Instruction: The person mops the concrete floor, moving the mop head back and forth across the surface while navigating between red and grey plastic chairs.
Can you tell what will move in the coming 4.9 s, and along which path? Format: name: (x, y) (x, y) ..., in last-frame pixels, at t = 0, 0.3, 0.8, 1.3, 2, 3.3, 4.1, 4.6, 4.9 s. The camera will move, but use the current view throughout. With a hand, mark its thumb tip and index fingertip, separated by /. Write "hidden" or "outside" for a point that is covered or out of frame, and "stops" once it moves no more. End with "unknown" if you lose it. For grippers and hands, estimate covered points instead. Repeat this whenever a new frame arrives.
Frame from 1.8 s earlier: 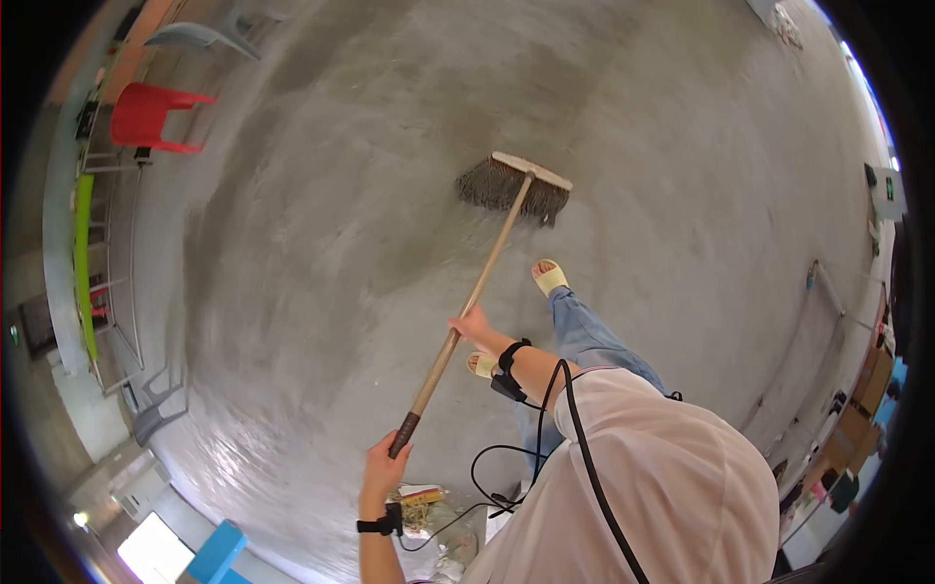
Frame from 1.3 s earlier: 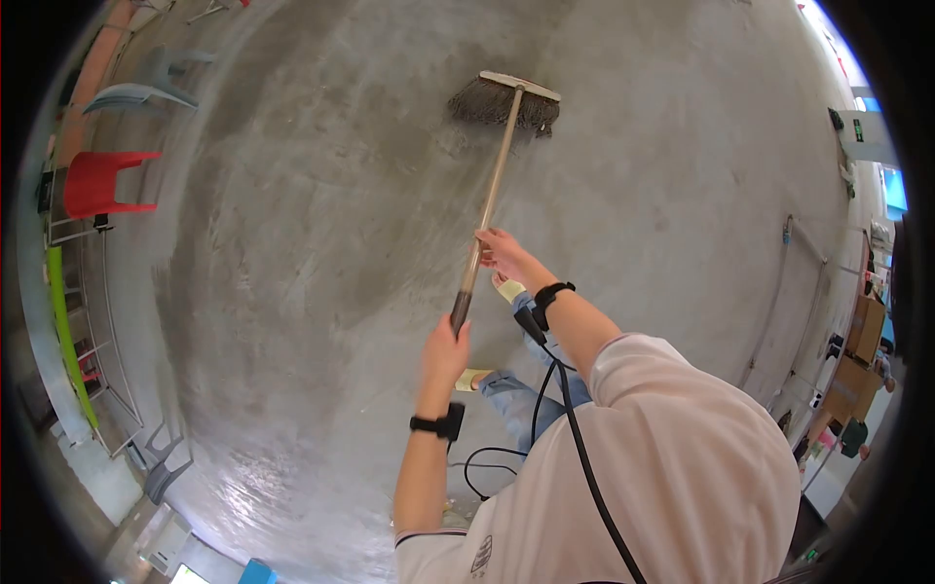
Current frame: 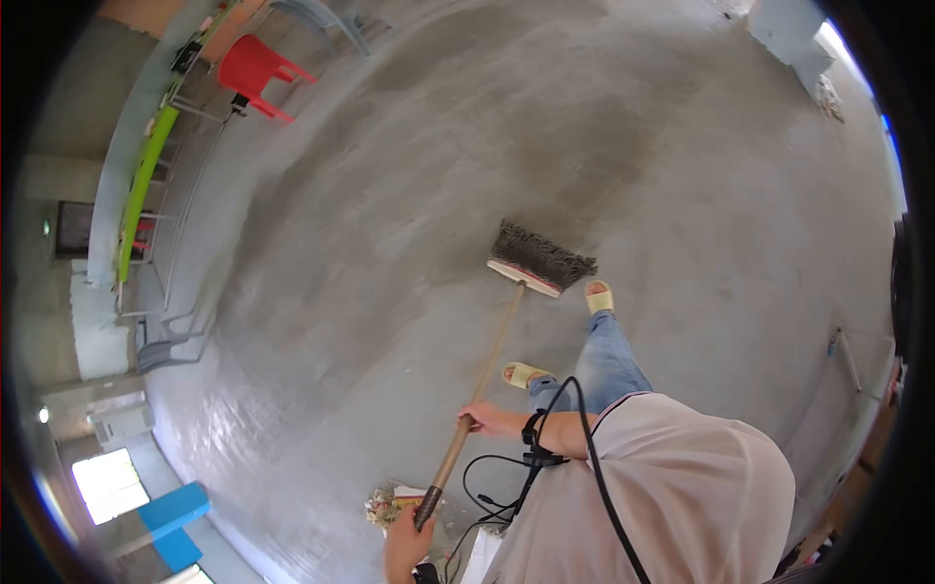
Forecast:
wooden-handled string mop: (492, 359) (510, 352) (568, 240) (619, 190) (579, 250) (416, 365) (299, 468) (280, 478) (273, 468)
left hand: (433, 518)/(419, 510) (452, 528)/(441, 520) (517, 372)/(502, 369) (592, 284)/(576, 281) (524, 381)/(507, 374) (362, 446)/(363, 434) (273, 512)/(274, 508) (261, 523)/(263, 523) (249, 512)/(251, 510)
right hand: (458, 413)/(461, 413) (474, 422)/(475, 423) (536, 284)/(538, 286) (596, 214)/(596, 217) (563, 272)/(569, 267) (453, 344)/(455, 343) (327, 445)/(328, 445) (308, 465)/(309, 465) (299, 460)/(301, 459)

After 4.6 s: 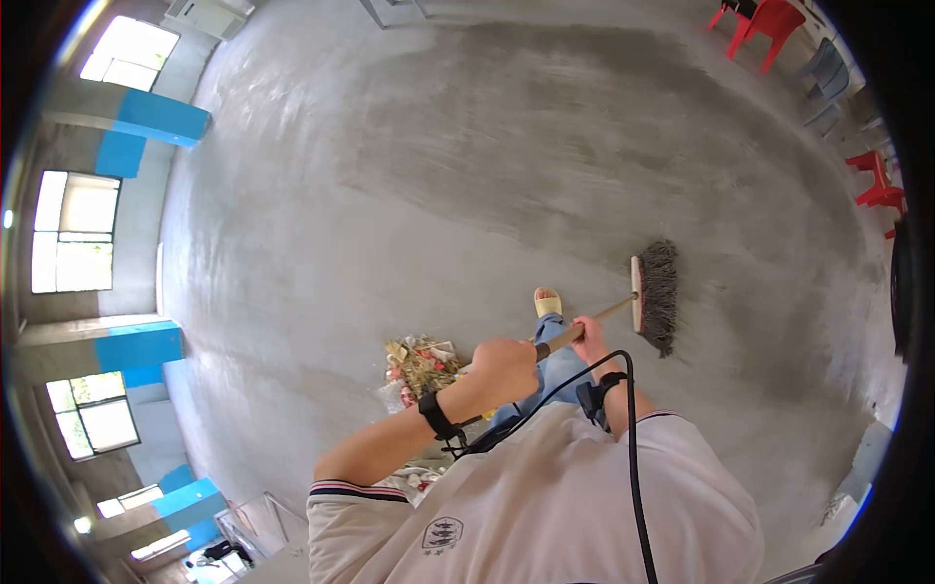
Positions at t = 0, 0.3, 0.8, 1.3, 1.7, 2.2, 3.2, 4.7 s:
wooden-handled string mop: (595, 320) (594, 297) (582, 279) (474, 254) (464, 257) (581, 299) (709, 352) (413, 252)
left hand: (530, 370)/(517, 364) (525, 328)/(512, 320) (485, 299)/(474, 286) (322, 242)/(323, 228) (300, 243)/(305, 230) (423, 270)/(429, 258) (636, 324)/(633, 309) (254, 230)/(256, 221)
right hand: (576, 317)/(579, 319) (574, 301)/(573, 300) (557, 287)/(560, 279) (439, 248)/(457, 256) (408, 246)/(431, 270) (521, 282)/(543, 301) (572, 455)/(576, 452) (388, 245)/(390, 246)

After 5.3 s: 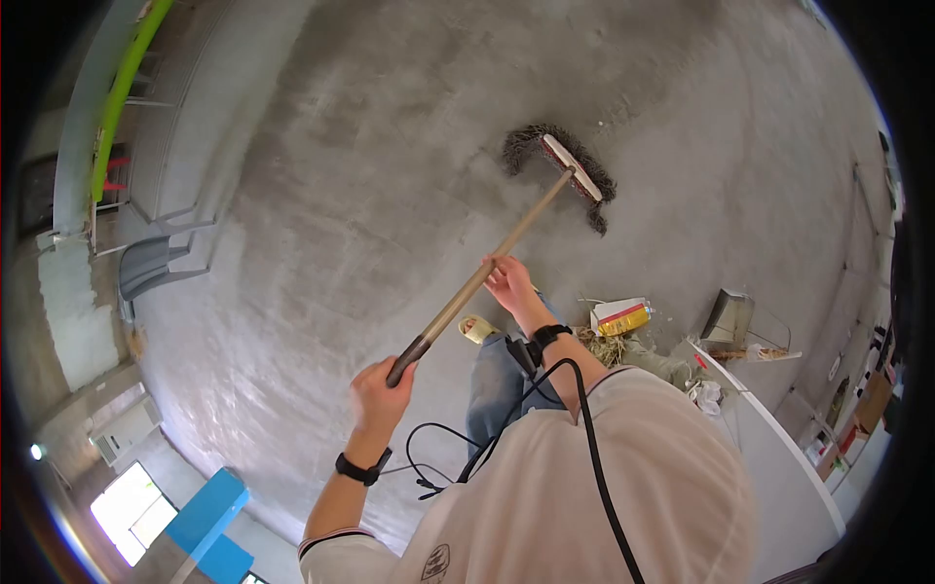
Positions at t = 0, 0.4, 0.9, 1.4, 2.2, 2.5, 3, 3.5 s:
wooden-handled string mop: (504, 248) (495, 295) (385, 464) (352, 470) (319, 498) (316, 527) (333, 523) (359, 463)
left hand: (413, 365)/(401, 370) (429, 413)/(415, 415) (365, 531)/(362, 529) (337, 522)/(337, 520) (314, 544)/(315, 544) (315, 569)/(316, 570) (337, 579)/(335, 582) (352, 542)/(349, 544)
right hand: (496, 255)/(497, 255) (489, 286)/(488, 288) (406, 416)/(409, 416) (372, 435)/(378, 438) (338, 479)/(341, 480) (332, 516)/(334, 518) (344, 529)/(346, 530) (359, 484)/(369, 475)

